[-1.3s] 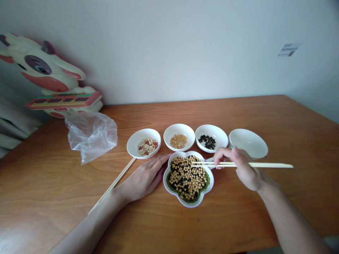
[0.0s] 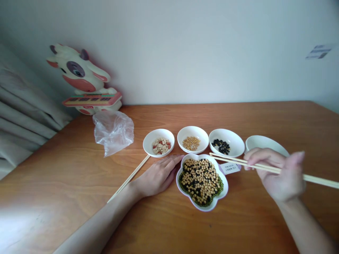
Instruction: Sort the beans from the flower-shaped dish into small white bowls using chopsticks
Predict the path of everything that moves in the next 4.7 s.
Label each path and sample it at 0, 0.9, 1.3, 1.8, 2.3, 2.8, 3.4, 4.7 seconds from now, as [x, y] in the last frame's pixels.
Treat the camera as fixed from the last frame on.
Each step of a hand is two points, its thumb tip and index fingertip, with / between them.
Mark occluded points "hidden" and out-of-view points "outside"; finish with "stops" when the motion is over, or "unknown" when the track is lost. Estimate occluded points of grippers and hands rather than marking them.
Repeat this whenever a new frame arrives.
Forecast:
pair of wooden chopsticks: [273, 170] [254, 172] [243, 175] [237, 178] [239, 178] [234, 178] [233, 179] [230, 180]
right hand: [302, 153]/[253, 167] [261, 155]/[231, 171] [246, 160]/[224, 177] [236, 163]/[219, 180] [240, 164]/[220, 181] [237, 164]/[215, 180] [237, 165]/[214, 180] [229, 167]/[212, 181]

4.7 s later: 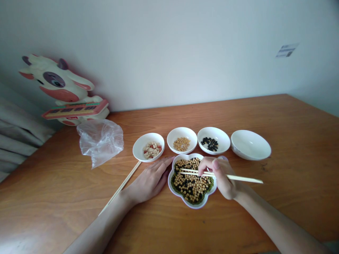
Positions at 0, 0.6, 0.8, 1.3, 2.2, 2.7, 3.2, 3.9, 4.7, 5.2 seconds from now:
pair of wooden chopsticks: [216, 175] [220, 174] [218, 175] [224, 173] [234, 167] [234, 168] [236, 168] [240, 160] [231, 166] [230, 166]
right hand: [214, 163]/[202, 178] [221, 162]/[205, 178] [217, 163]/[204, 178] [224, 160]/[207, 177] [237, 154]/[217, 168] [236, 157]/[216, 170] [239, 155]/[217, 170] [258, 144]/[220, 154] [233, 150]/[217, 172] [231, 150]/[216, 172]

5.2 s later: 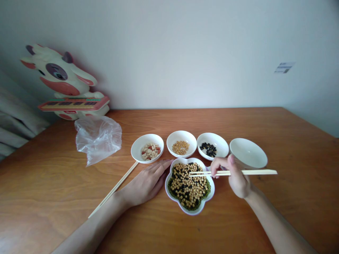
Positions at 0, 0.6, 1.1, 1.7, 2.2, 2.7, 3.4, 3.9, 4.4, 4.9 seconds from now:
pair of wooden chopsticks: [229, 173] [234, 163] [225, 176] [215, 182] [219, 181] [215, 181] [215, 181] [213, 181] [212, 181] [210, 186]
right hand: [231, 157]/[214, 178] [252, 150]/[219, 159] [230, 161]/[209, 177] [211, 170]/[197, 182] [221, 168]/[201, 182] [215, 169]/[199, 183] [215, 169]/[199, 183] [212, 171]/[198, 183] [209, 169]/[198, 182] [205, 179]/[195, 184]

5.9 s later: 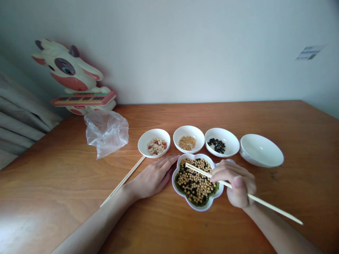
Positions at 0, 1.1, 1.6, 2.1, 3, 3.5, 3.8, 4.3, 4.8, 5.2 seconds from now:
pair of wooden chopsticks: [233, 187] [225, 185] [219, 183] [241, 189] [232, 178] [224, 180] [225, 180] [222, 181] [224, 181] [244, 183]
right hand: [234, 179]/[212, 184] [226, 181]/[207, 181] [212, 174]/[205, 182] [247, 184]/[219, 183] [234, 168]/[214, 176] [218, 168]/[207, 176] [221, 169]/[207, 177] [217, 171]/[206, 177] [221, 171]/[207, 177] [255, 178]/[221, 176]

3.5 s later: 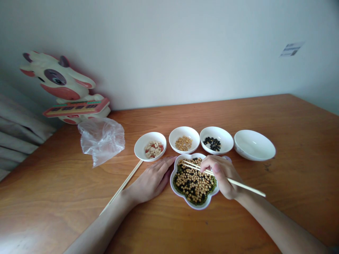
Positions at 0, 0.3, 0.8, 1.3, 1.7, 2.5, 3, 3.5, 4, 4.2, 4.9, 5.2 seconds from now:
pair of wooden chopsticks: [219, 176] [220, 177] [218, 178] [220, 178] [238, 178] [217, 183] [216, 186] [216, 184] [216, 184] [216, 185] [215, 187] [215, 189]
right hand: [213, 166]/[203, 174] [215, 167]/[204, 175] [212, 169]/[202, 176] [216, 169]/[204, 176] [247, 172]/[216, 174] [209, 178]/[201, 179] [206, 186]/[199, 182] [206, 176]/[201, 181] [208, 179]/[200, 180] [205, 176]/[199, 180] [204, 186]/[199, 183] [206, 190]/[200, 184]

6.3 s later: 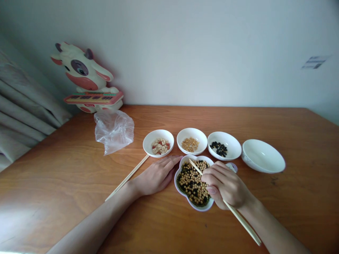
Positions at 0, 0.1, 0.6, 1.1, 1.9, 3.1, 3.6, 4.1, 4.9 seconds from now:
pair of wooden chopsticks: [219, 194] [221, 195] [222, 181] [246, 174] [238, 180] [239, 179] [242, 179] [240, 180] [264, 174]
right hand: [208, 187]/[205, 188] [213, 189]/[207, 188] [224, 171]/[206, 178] [249, 155]/[229, 177] [237, 166]/[221, 185] [237, 164]/[221, 184] [238, 164]/[222, 183] [238, 165]/[221, 184] [286, 157]/[242, 167]

